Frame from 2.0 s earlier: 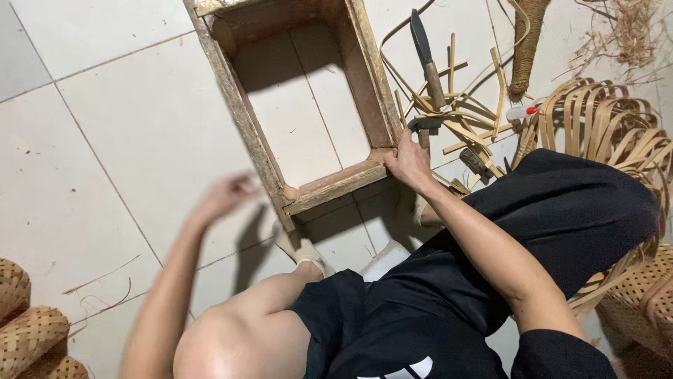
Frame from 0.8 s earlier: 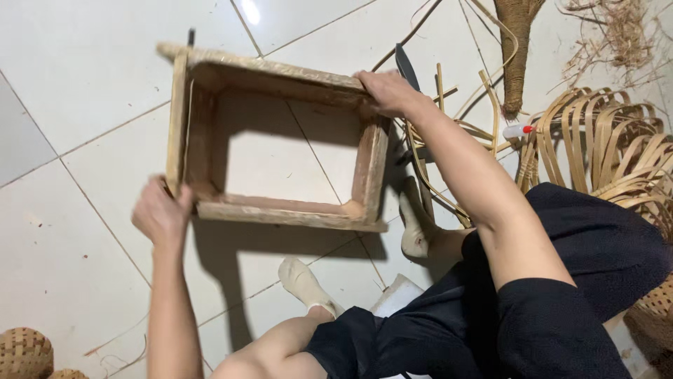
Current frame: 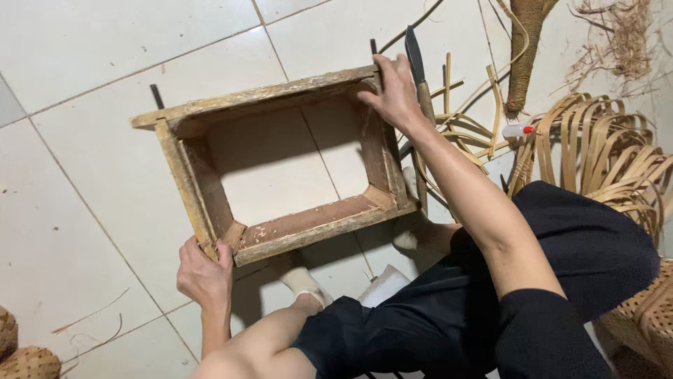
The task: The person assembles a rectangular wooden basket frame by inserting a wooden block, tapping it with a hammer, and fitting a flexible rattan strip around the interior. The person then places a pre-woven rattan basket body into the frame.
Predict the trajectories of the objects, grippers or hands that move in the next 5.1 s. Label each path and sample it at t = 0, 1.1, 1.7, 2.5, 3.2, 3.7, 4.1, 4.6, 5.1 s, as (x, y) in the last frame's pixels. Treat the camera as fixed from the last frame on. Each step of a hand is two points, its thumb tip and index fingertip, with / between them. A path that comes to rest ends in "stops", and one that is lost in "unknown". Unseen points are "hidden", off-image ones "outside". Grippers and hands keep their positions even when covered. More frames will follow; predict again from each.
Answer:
rectangular wooden mold frame: (282, 163) (273, 150) (282, 170) stops
rattan hoop: hidden hidden hidden hidden hidden (59, 372) (202, 146) (303, 136) (301, 136)
left hand: (219, 243)/(199, 238) (243, 253)/(219, 246) (227, 321)/(228, 300) outside outside (171, 339)/(161, 329) (252, 264)/(247, 248) (279, 244)/(272, 239) (291, 255)/(269, 243)
right hand: (363, 96)/(374, 58) (335, 60)/(320, 21) (157, 173)/(143, 159) outside outside (241, 301)/(230, 288) (343, 139)/(345, 114) (407, 122)/(417, 93) (403, 127)/(411, 90)

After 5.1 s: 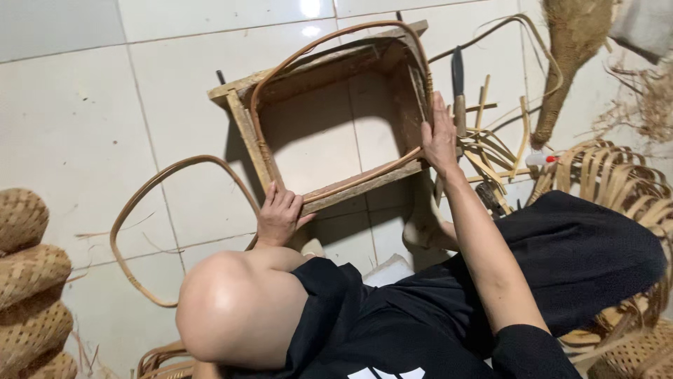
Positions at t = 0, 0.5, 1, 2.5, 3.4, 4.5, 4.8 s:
rattan hoop: (342, 114) (333, 117) (331, 114) (330, 124) (328, 117) (318, 115) (318, 115)
left hand: (312, 215)/(296, 198) (309, 215)/(295, 199) (308, 216)/(293, 199) (311, 222)/(292, 213) (295, 181)/(279, 179) (315, 79)/(307, 74) (315, 81)/(309, 78)
right hand: (425, 125)/(437, 94) (428, 137)/(425, 100) (438, 135)/(425, 100) (417, 159)/(422, 161) (323, 62)/(310, 57) (395, 47)/(389, 15) (404, 52)/(388, 25)

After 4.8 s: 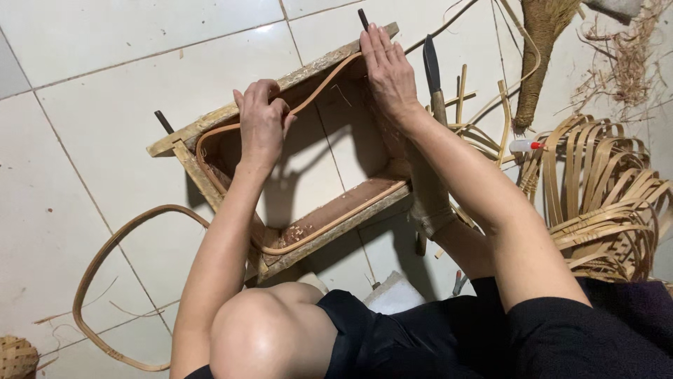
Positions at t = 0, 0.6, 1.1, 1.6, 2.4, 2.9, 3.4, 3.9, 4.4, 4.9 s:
rectangular wooden mold frame: (294, 153) (294, 153) (294, 153) (294, 153) (294, 153) (294, 153) (294, 153) (294, 153) (294, 153) (305, 172)
rattan hoop: (300, 153) (301, 162) (302, 167) (307, 165) (298, 163) (305, 165) (305, 163) (307, 169) (310, 167) (302, 161)
left hand: (292, 117)/(284, 115) (291, 116)/(282, 119) (294, 123)/(283, 125) (290, 120)/(282, 121) (291, 114)/(278, 102) (314, 112)/(276, 95) (310, 117)/(281, 90) (294, 279)/(273, 266) (294, 277)/(273, 268) (203, 172)/(158, 134)
right hand: (388, 62)/(367, 34) (386, 68)/(367, 37) (452, 195)/(424, 178) (381, 119)/(383, 77) (371, 113)/(360, 79) (334, 241)/(339, 230) (333, 243)/(342, 232) (334, 243)/(343, 235) (350, 242)/(333, 232) (362, 163)/(354, 164)

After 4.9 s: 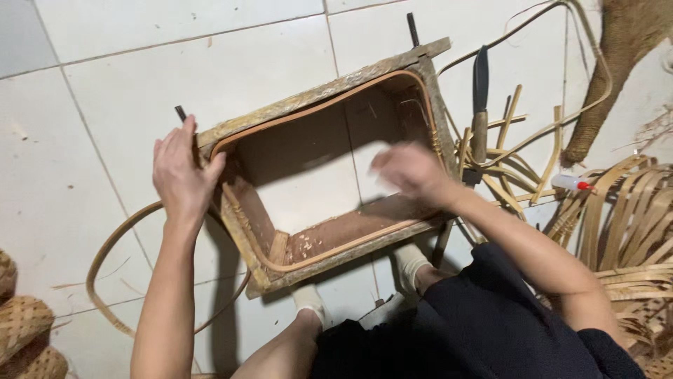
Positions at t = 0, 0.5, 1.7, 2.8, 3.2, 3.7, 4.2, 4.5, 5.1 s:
rectangular wooden mold frame: (328, 168) (325, 162) (320, 153) (322, 154) (324, 173) (307, 146) (329, 147) (323, 153) (306, 157)
left hand: (223, 154)/(181, 111) (226, 232)/(209, 223) (261, 132)/(243, 93) (226, 216)/(217, 206) (191, 213)/(180, 206) (217, 193)/(194, 183) (355, 218)/(345, 181) (399, 212)/(424, 189) (402, 212)/(407, 167)
right hand: (391, 172)/(383, 170) (429, 119)/(430, 107) (380, 90)/(373, 89) (460, 126)/(461, 130) (496, 109)/(489, 107) (432, 125)/(433, 105) (435, 176)/(457, 138) (431, 184)/(452, 147) (467, 190)/(481, 182)

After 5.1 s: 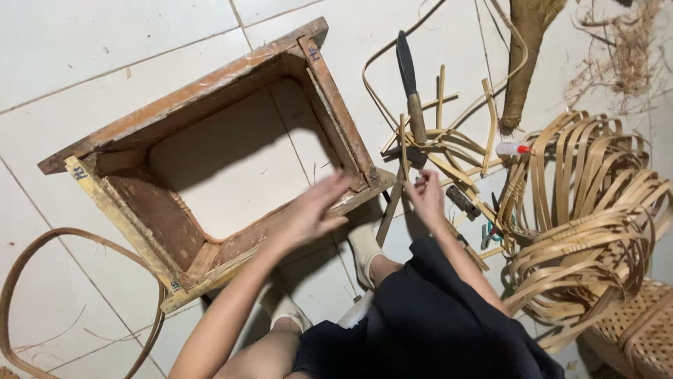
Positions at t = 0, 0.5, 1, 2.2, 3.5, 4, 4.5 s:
rectangular wooden mold frame: (226, 168) (254, 163) (255, 170) (232, 180) (216, 184) (209, 183) (203, 203)
rattan hoop: (82, 311) (82, 311) (82, 311) (82, 311) (82, 311) (82, 311) (70, 302)
wooden-handled hammer: (395, 195) (395, 195) (395, 214) (117, 118) (349, 221) (391, 235) hidden
short bamboo stick: (405, 168) (429, 172) (391, 253) stops
left hand: (334, 210)/(330, 165) (123, 162)/(77, 136) (121, 160)/(65, 128) (33, 168)/(52, 132) (298, 249)/(295, 216) (294, 250)/(289, 217) (151, 321)/(133, 315)
right hand: (410, 182)/(424, 172) (427, 177)/(435, 174) (398, 198)/(420, 180) (158, 143)/(169, 129) (346, 178)/(330, 163) (383, 195)/(377, 172) (418, 216)/(421, 203)

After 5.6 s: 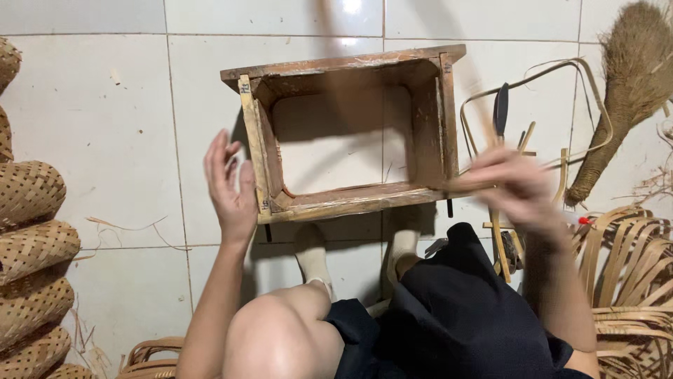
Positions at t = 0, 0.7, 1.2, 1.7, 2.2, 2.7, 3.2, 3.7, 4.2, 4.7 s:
rattan hoop: (410, 89) (359, 113) (362, 112) (348, 119) (346, 120) (347, 122) (348, 128) (348, 138) (363, 133) (362, 133)
left hand: (252, 163)/(228, 133) (308, 219)/(295, 194) (306, 218)/(291, 200) (304, 219)/(291, 197) (306, 218)/(291, 197) (308, 217)/(292, 200) (313, 221)/(295, 203) (317, 228)/(298, 216) (316, 235)/(303, 219) (324, 226)/(304, 208)
right hand: (474, 193)/(469, 183) (377, 198)/(368, 189) (380, 186)/(377, 179) (438, 168)/(451, 133) (432, 169)/(440, 139) (441, 189)/(433, 173) (443, 188)/(446, 191) (433, 208)/(436, 203) (275, 184)/(284, 175) (362, 63)/(347, 51)

